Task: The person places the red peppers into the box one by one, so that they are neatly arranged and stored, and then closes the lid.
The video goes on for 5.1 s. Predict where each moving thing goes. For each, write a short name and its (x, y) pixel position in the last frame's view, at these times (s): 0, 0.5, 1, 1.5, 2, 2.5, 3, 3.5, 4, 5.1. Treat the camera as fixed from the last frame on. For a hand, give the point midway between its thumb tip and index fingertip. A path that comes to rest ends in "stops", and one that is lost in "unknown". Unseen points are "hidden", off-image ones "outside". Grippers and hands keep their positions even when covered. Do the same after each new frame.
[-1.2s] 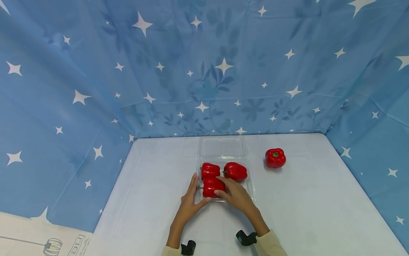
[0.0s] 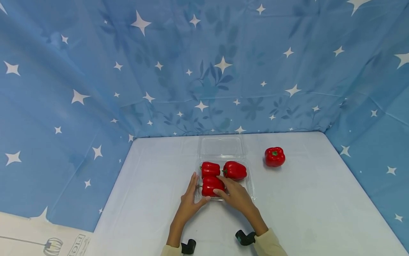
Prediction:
right hand: (219, 186) (221, 186) (220, 186) (220, 186) (220, 186) (221, 186) (226, 184) (242, 170) (275, 159) (280, 159)

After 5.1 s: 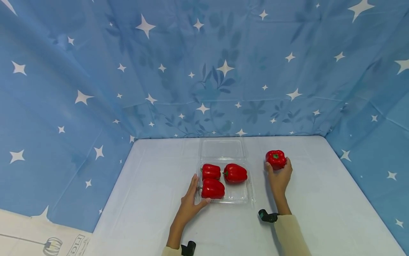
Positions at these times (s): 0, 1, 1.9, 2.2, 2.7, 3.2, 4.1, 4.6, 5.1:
red bell pepper: (276, 159) (276, 163) (273, 165) (271, 165) (264, 165) (251, 169) (239, 185) stops
right hand: (281, 162) (282, 165) (279, 166) (277, 165) (271, 166) (259, 170) (242, 184) (241, 188) (241, 189)

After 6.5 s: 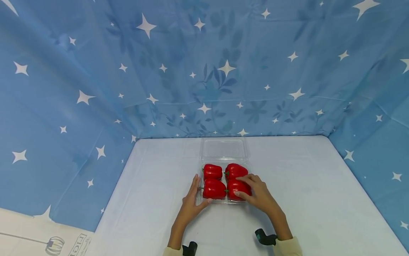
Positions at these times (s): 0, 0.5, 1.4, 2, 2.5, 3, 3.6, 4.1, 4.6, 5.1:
right hand: (240, 188) (239, 189) (242, 188) (244, 187) (248, 181) (253, 170) (255, 159) (252, 153) stops

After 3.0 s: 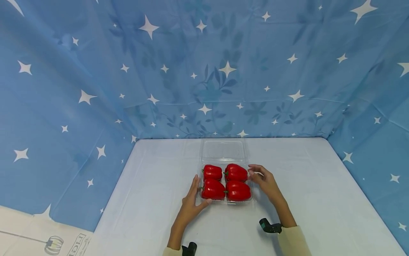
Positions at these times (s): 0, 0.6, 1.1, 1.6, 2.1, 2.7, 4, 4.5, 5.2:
clear plastic box with hinged lid: (225, 171) (225, 171) (225, 171) (224, 168) (225, 166) (225, 170) (225, 181) stops
left hand: (207, 189) (208, 189) (207, 188) (208, 189) (208, 189) (208, 189) (196, 187) (200, 190) (201, 191)
right hand: (253, 170) (254, 159) (252, 154) (252, 153) (254, 153) (257, 156) (257, 171) (257, 174) (260, 181)

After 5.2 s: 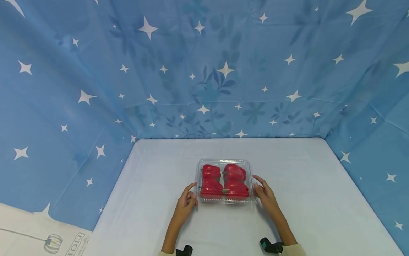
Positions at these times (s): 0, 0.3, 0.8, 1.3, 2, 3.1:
right hand: (258, 181) (257, 184) (258, 189) stops

